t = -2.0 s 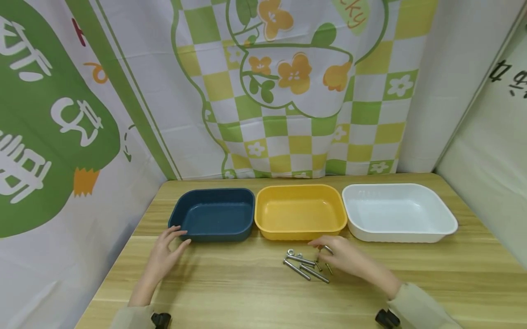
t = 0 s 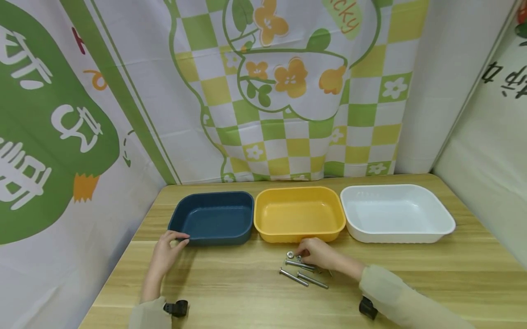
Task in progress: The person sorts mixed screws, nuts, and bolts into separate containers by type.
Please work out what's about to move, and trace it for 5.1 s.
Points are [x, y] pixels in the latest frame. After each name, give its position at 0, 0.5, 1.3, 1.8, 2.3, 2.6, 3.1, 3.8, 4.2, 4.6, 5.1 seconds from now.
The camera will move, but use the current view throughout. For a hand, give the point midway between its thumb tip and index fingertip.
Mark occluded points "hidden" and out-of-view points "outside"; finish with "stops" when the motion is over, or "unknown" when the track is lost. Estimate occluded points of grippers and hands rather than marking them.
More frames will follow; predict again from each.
small silver hex nut: [299, 258] [300, 258] [292, 253] [279, 248] [266, 241] [258, 234] [246, 226] [239, 222] [238, 223] [241, 222] [244, 221]
right hand: [301, 256] [302, 255] [294, 252] [282, 247] [269, 240] [262, 234] [250, 226] [243, 222] [242, 222] [243, 223] [247, 226]

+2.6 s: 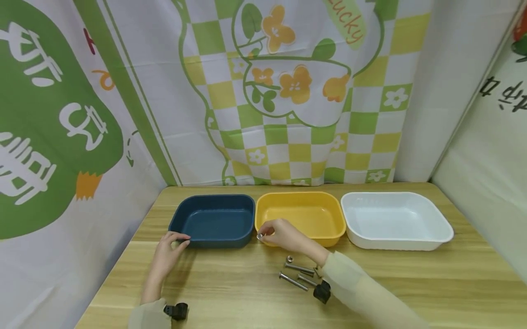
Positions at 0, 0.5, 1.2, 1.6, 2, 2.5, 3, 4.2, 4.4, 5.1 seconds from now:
small silver hex nut: [259, 237] [248, 228] [241, 225] [240, 225] [242, 224] [246, 224] stops
right hand: [263, 236] [252, 228] [244, 224] [243, 224] [244, 225] [248, 228] [256, 233] [279, 248] [284, 251] [293, 257]

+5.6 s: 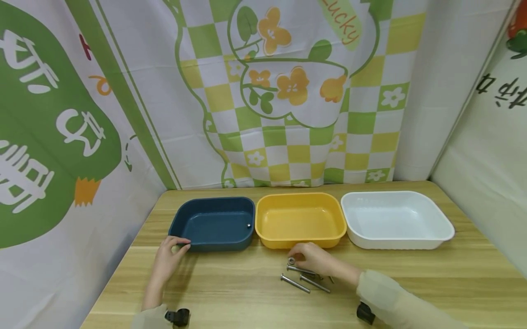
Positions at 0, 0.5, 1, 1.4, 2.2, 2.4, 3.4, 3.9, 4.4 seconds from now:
silver hex nut: [291, 261] [291, 261] [291, 261] [291, 262] [291, 262] [289, 261] [277, 258] [268, 252] [261, 242]
right hand: [295, 258] [294, 259] [294, 260] [294, 259] [294, 259] [292, 258] [280, 258] [270, 251] [264, 242]

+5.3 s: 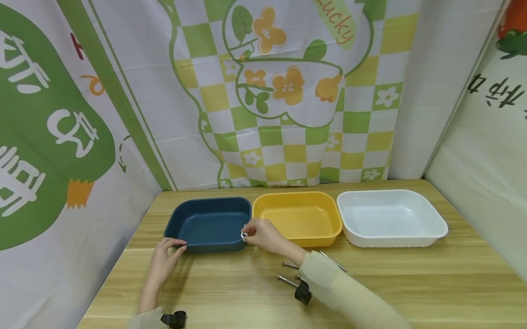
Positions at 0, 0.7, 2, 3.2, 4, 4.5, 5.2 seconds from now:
silver hex nut: [244, 235] [236, 233] stops
left hand: [191, 244] [191, 245] [198, 241] [244, 233] [268, 236] stops
right hand: [247, 235] [239, 234] [251, 233] [295, 244] [324, 252] [336, 256] [338, 258]

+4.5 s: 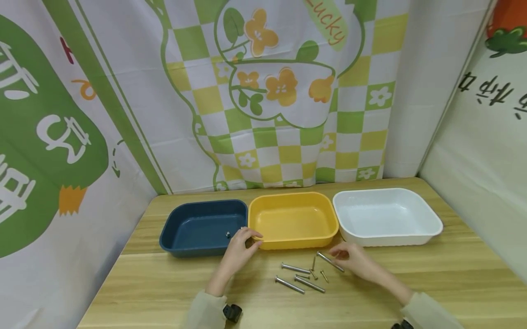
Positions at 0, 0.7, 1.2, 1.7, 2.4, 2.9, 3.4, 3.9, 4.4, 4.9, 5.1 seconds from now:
long silver bolt: [330, 261] [330, 261] [330, 260] [329, 260] [328, 256] [325, 248] [320, 239] [313, 231] [310, 226] stops
right hand: [332, 256] [335, 258] [332, 260] [332, 259] [332, 256] [330, 248] [325, 237] [318, 230] [315, 225] stops

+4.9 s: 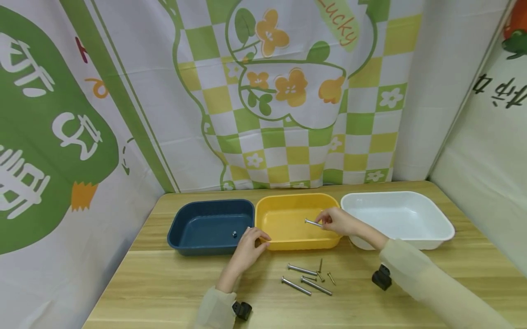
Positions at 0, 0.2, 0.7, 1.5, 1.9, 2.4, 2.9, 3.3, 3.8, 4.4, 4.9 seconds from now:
long silver bolt: [318, 225] [317, 225] [311, 237] stops
right hand: [321, 224] [320, 223] [317, 220] [313, 228] [310, 236] [304, 252] [299, 266] [298, 272] [295, 280] [293, 283] [291, 287]

